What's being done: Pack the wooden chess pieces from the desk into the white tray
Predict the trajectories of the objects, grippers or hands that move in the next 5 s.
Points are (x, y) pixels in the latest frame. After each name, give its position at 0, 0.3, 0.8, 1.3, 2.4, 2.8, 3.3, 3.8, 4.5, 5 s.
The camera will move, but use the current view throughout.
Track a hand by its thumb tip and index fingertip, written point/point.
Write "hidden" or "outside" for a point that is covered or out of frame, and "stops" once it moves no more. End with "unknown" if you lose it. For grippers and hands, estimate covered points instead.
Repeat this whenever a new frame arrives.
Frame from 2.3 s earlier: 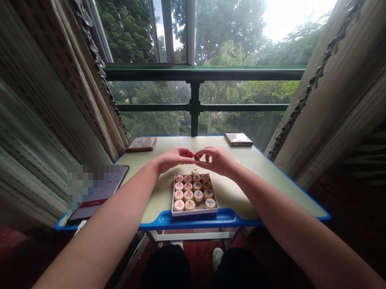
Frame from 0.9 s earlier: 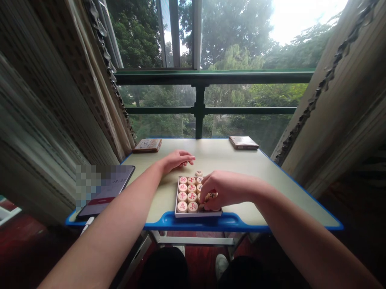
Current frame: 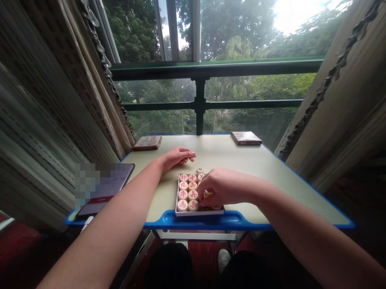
round wooden chess piece: (200, 171) (200, 171) (200, 171) (200, 171) (200, 171) (200, 171) (200, 171) (200, 171) (202, 169) (204, 165)
left hand: (196, 154)/(196, 157) (196, 154)/(196, 157) (196, 154)/(196, 157) (197, 154)/(196, 157) (196, 155)/(195, 158) (196, 156)/(195, 158) (197, 157)/(196, 158) (200, 165)/(201, 162) (197, 167)/(195, 168) (196, 174)/(195, 176)
right hand: (205, 202)/(203, 202) (206, 198)/(203, 198) (208, 200)/(203, 202) (210, 193)/(205, 191) (217, 206)/(213, 201) (218, 207)/(213, 201) (212, 189)/(211, 186) (207, 169)/(207, 171) (205, 171)/(204, 166) (203, 167)/(207, 163)

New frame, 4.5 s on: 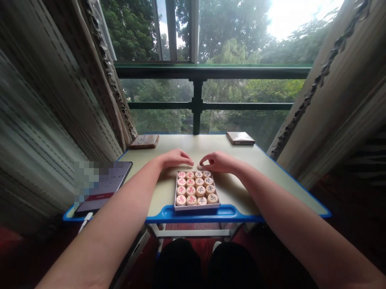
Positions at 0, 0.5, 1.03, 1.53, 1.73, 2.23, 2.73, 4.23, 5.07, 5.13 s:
white tray: (196, 190) (196, 190) (197, 191) (197, 191) (197, 191) (197, 185) stops
round wooden chess piece: (200, 167) (202, 163) (202, 163) (203, 162) (201, 172) (204, 174) (204, 188) stops
left hand: (195, 164)/(193, 165) (194, 171)/(193, 173) (197, 168)/(195, 172) (199, 171)/(196, 173) (198, 170)/(196, 173) (200, 167)/(196, 169) stops
right hand: (202, 168)/(201, 164) (201, 165)/(205, 161) (200, 165)/(204, 161) (203, 164)/(205, 160) (203, 177)/(202, 170) (204, 181)/(204, 174) (208, 193)/(206, 184) (207, 177)/(200, 178) (207, 190)/(201, 187) (207, 190)/(201, 187)

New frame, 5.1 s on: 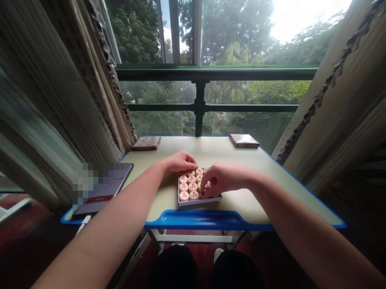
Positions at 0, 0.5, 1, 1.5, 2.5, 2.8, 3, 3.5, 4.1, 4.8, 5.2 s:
white tray: (199, 187) (198, 186) (197, 185) (194, 175) (195, 172) stops
round wooden chess piece: (204, 193) (200, 177) stops
left hand: (200, 168)/(196, 170) (201, 168)/(196, 170) (200, 167)/(197, 169) (191, 151)/(191, 153) (195, 159)/(201, 162) (189, 154)/(196, 157) (189, 154)/(196, 159) (190, 156)/(197, 160) (190, 157)/(197, 161) (187, 159)/(196, 156) (193, 156)/(202, 156)
right hand: (208, 194)/(202, 191) (208, 188)/(196, 165) (213, 204)/(197, 158) (206, 191)/(198, 155) (208, 157)/(203, 157) (205, 158)/(200, 159) (204, 160)/(199, 160) (203, 160)/(200, 159) (203, 161)/(199, 161) (213, 157)/(206, 159) (214, 157)/(206, 157)

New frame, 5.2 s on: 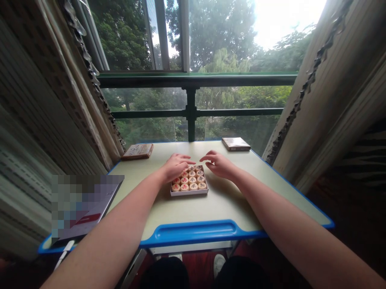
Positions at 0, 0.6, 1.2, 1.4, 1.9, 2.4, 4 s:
left hand: (186, 164)/(195, 163) (189, 164)/(196, 166) (174, 162)/(179, 162) (175, 163)/(178, 164) (173, 156)/(176, 156) (179, 187)/(184, 160) (174, 194)/(181, 157)
right hand: (207, 163)/(199, 163) (208, 164)/(200, 167) (207, 163)/(199, 165) (203, 165)/(197, 167) (201, 176)/(196, 161) (205, 195)/(194, 161) (204, 191)/(198, 155)

